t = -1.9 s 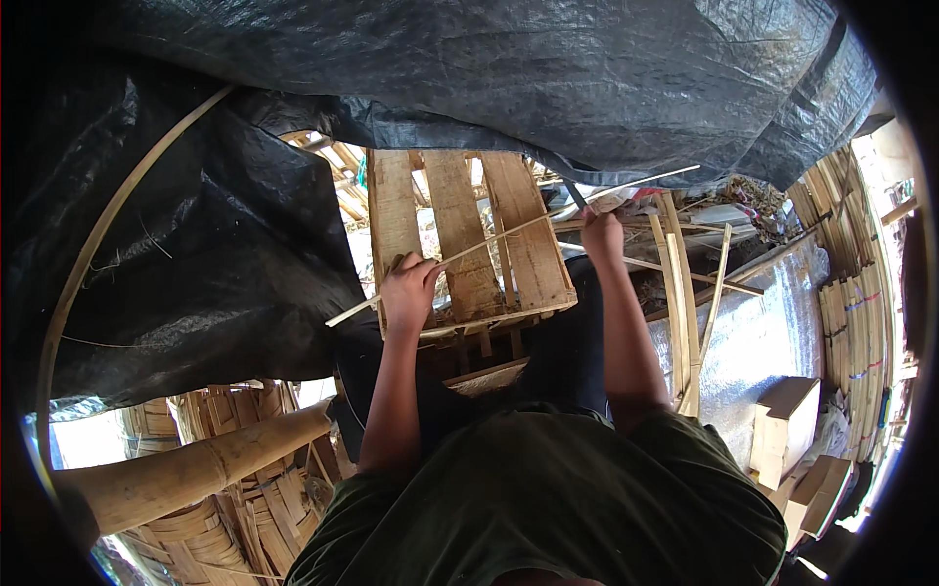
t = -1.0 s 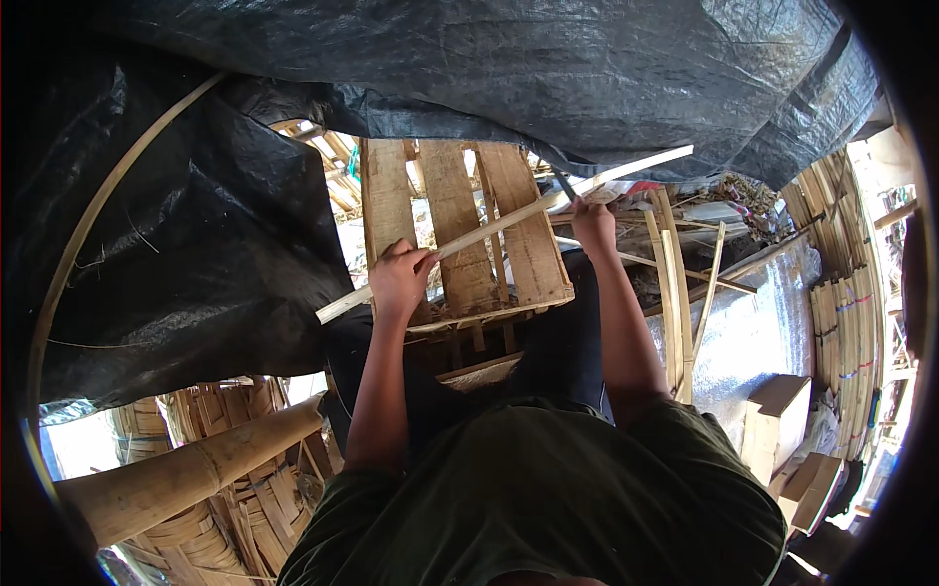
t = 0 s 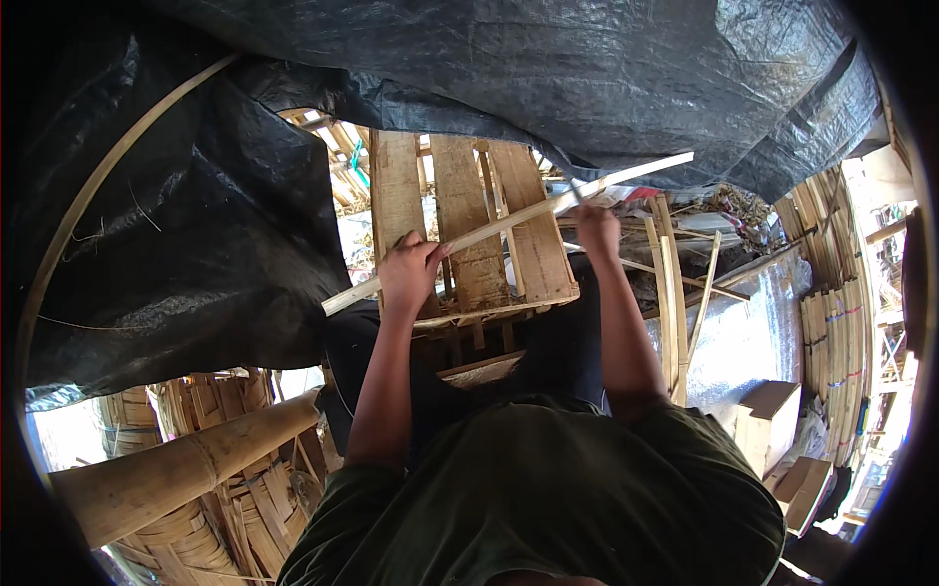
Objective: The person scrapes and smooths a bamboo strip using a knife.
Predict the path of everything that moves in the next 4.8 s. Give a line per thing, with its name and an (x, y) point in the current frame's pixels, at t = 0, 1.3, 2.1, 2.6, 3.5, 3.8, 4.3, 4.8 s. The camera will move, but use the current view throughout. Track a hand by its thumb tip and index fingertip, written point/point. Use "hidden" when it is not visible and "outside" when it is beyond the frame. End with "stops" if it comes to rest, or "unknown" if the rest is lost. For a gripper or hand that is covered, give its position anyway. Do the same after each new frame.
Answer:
long pale bamboo strip: (506, 223) (510, 222) (508, 226) (494, 230) (488, 232) (508, 226) (494, 231) (491, 231)
knife with pink handle: (578, 198) (566, 204) (534, 211) (503, 220) (514, 214) (516, 226) (500, 234) (500, 233)
right hand: (572, 206)/(573, 219) (562, 211)/(568, 231) (542, 212)/(547, 231) (518, 220)/(531, 236) (516, 226)/(523, 246) (519, 234)/(520, 252) (514, 242)/(511, 260) (513, 241)/(511, 260)

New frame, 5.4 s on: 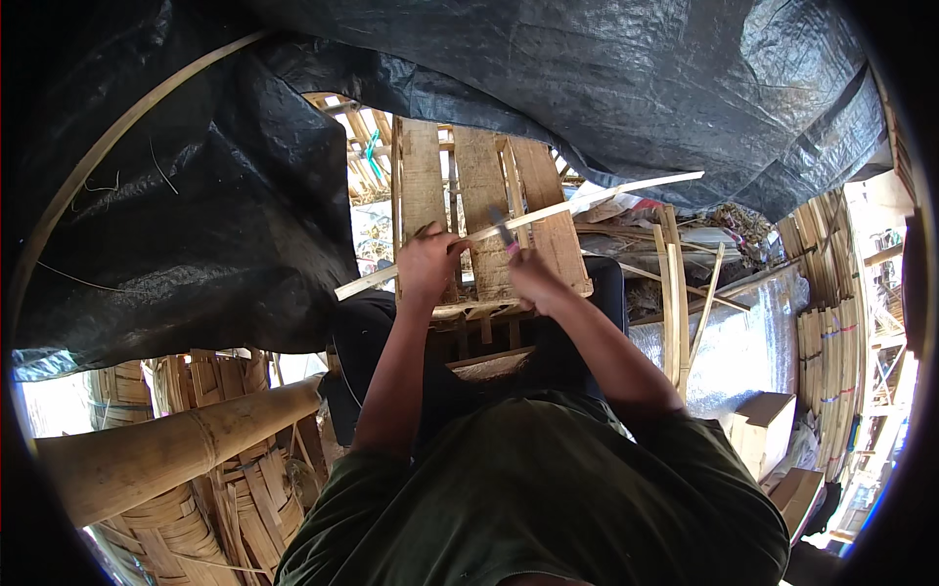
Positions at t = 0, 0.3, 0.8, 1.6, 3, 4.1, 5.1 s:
long pale bamboo strip: (512, 224) (510, 224) (518, 221) (535, 216) (557, 215) stops
knife with pink handle: (503, 231) (491, 238) (533, 204) (536, 203) (561, 212) (551, 218) (470, 202)
left hand: (470, 244)/(459, 242) (469, 245)/(458, 243) (467, 243)/(459, 244) (434, 254)/(425, 249) (465, 246)/(457, 246) stops
right hand: (512, 249)/(509, 265) (505, 244)/(502, 264) (521, 227)/(530, 224) (547, 212)/(550, 203) (559, 223)/(555, 245) (540, 228)/(536, 245) (476, 228)/(485, 226)

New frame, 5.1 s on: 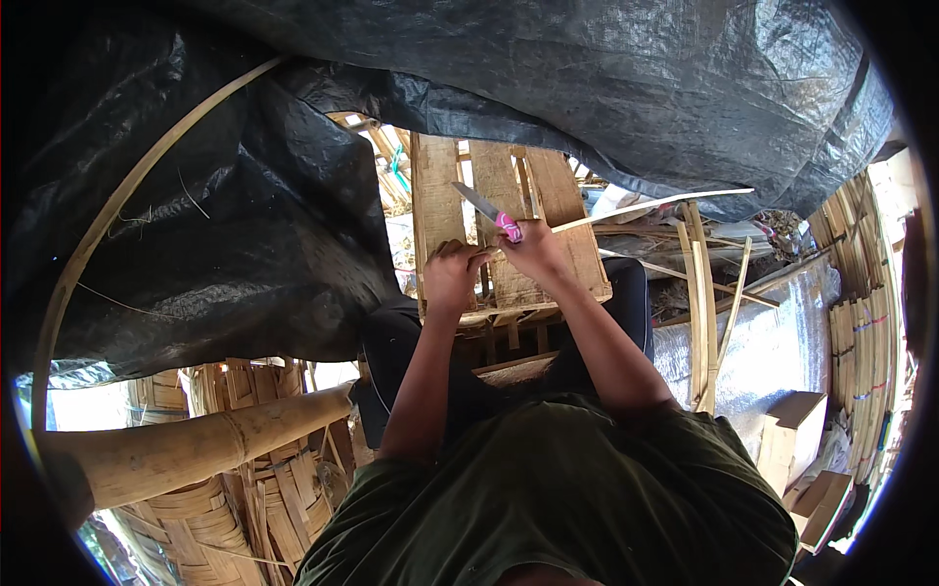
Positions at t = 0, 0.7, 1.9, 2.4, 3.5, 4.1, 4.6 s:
long pale bamboo strip: (572, 224) (575, 224) (579, 223) (582, 224) (584, 225) (583, 194) (583, 198)
knife with pink handle: (491, 212) (508, 200) (554, 151) (566, 178) (554, 190) (521, 266) (552, 227)
left hand: (489, 256)/(481, 252) (488, 256)/(478, 254) (482, 255)/(474, 256) (481, 254)/(475, 255) (461, 254)/(459, 254) (431, 231)/(431, 230) (430, 239)/(430, 238)
right hand: (497, 237)/(507, 235) (495, 226)/(500, 235) (540, 181)/(550, 186) (555, 191)/(561, 202) (581, 214)/(579, 219) (544, 270)/(547, 268) (578, 230)/(577, 231)

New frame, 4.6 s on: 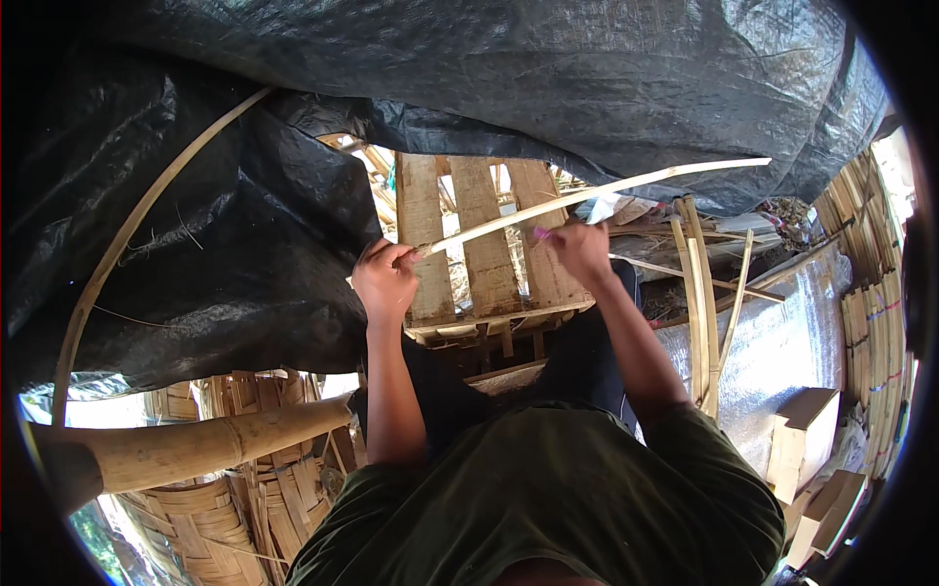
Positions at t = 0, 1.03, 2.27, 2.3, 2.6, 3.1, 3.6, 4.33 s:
long pale bamboo strip: (558, 204) (557, 211) (560, 217) (558, 221) (550, 235) (554, 228) (578, 239) (566, 236)
knife with pink handle: (537, 234) (589, 213) (609, 262) (614, 273) (636, 260) (665, 306) (649, 329) (652, 271)
left hand: (409, 253)/(409, 253) (410, 267)/(411, 266) (409, 278)/(406, 278) (408, 282)/(404, 281) (392, 295)/(388, 293) (387, 301)/(382, 299) (415, 295)/(411, 292) (410, 302)/(405, 301)
right hand: (563, 235)/(563, 236) (593, 217)/(601, 225) (624, 268)/(629, 271) (629, 275)/(632, 275) (626, 264)/(633, 270) (649, 332)/(635, 339) (628, 345)/(605, 349) (631, 276)/(620, 266)

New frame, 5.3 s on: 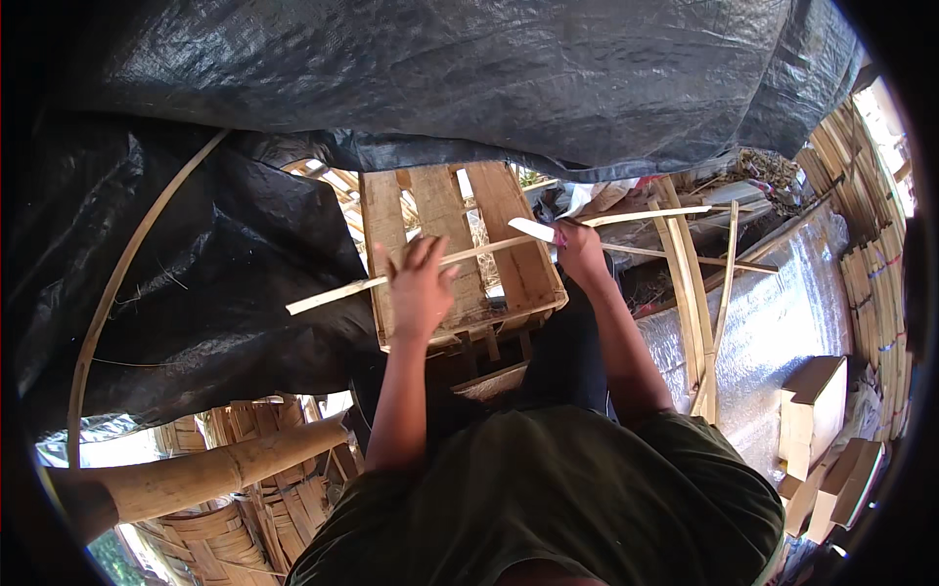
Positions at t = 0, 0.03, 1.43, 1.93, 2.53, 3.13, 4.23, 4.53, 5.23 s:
long pale bamboo strip: (503, 245) (501, 245) (524, 241) (530, 245) (518, 245) (513, 247) stops
knife with pink handle: (543, 233) (538, 235) (578, 207) stops
left hand: (423, 273)/(419, 262) (442, 271)/(437, 260) (494, 258)/(477, 262) (503, 262)/(480, 266) (501, 258)/(480, 259) (506, 254)/(488, 254) stops
right hand: (554, 228)/(548, 222) (554, 231)/(548, 225) (579, 212)/(580, 226) (576, 214)/(582, 231) (581, 217)/(586, 234) (588, 213)/(595, 222) (589, 208)/(595, 223) (570, 210)/(578, 221) (584, 207)/(589, 222)

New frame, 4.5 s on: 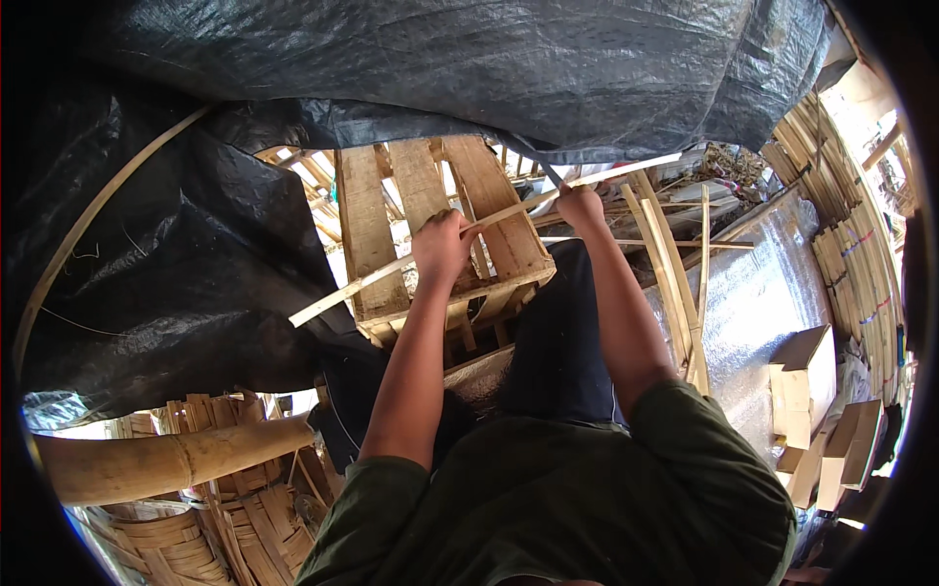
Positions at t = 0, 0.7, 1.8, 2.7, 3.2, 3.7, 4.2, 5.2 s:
long pale bamboo strip: (489, 221) (485, 221) (488, 221) (489, 220) (492, 219) (495, 217) (504, 217) (513, 217)
knife with pink handle: (558, 182) (555, 187) (535, 192) (562, 183) (548, 185) (568, 186) (555, 196) (558, 189)
left hand: (479, 226)/(461, 227) (481, 228)/(462, 229) (490, 225)/(467, 225) (490, 224)/(469, 227) (482, 224)/(458, 229) (472, 229)/(454, 230) (473, 236)/(452, 239) (473, 239)/(449, 244)
right hand: (545, 188)/(553, 201) (558, 184)/(563, 202) (548, 187)/(559, 205) (565, 189)/(574, 200) (548, 183)/(556, 193) (570, 194)/(572, 209) (550, 203)/(549, 215) (558, 203)/(559, 216)

